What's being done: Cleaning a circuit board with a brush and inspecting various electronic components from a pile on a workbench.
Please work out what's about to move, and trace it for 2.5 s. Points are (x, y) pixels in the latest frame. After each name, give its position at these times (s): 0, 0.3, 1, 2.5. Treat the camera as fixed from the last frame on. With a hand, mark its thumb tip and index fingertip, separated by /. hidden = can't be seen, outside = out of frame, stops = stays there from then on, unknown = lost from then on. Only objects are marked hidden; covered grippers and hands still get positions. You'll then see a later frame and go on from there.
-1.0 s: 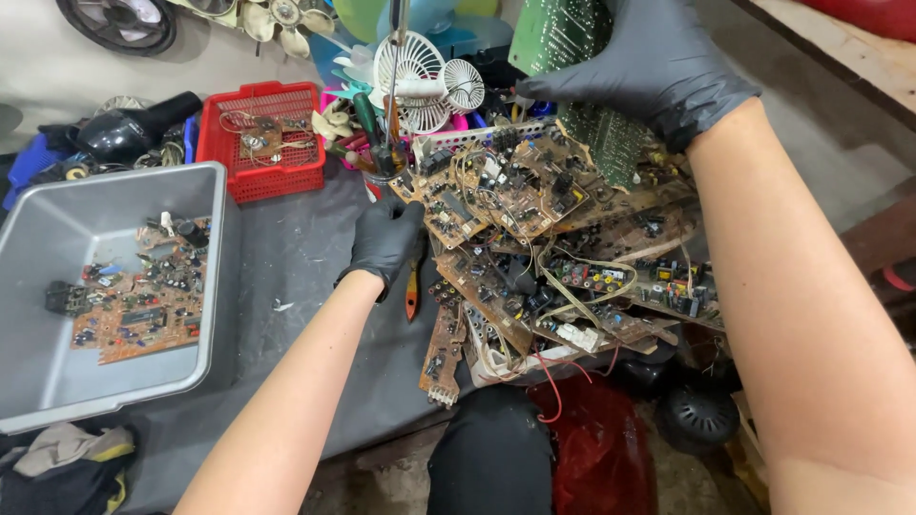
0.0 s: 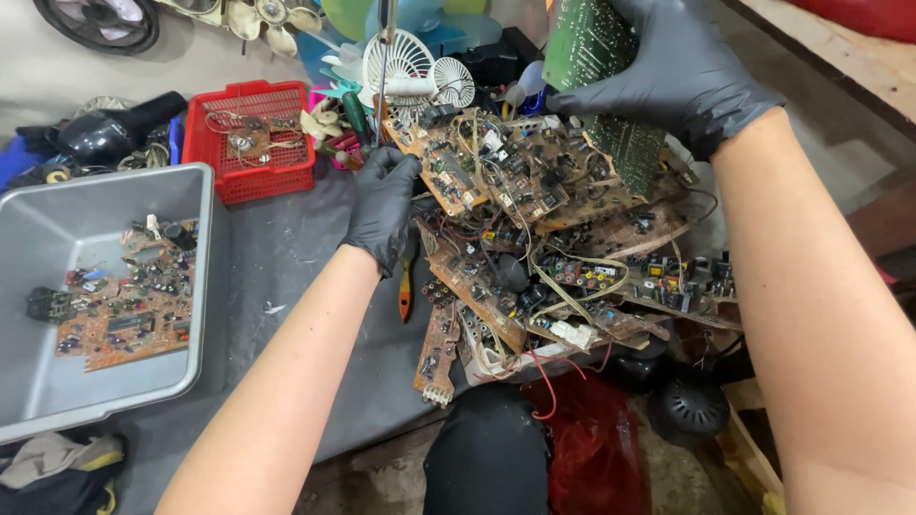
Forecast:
green circuit board: (608, 89) (620, 105) (552, 224) (552, 235)
brown circuit board with wires: (455, 160) (427, 155) (423, 168) (439, 148)
left hand: (416, 164)/(404, 177) (385, 152)/(374, 164) (381, 166)/(384, 175) (396, 123)/(378, 149)
right hand: (543, 104)/(558, 14) (571, 133)/(606, 3) (542, 278)/(509, 171) (520, 163)/(520, 172)

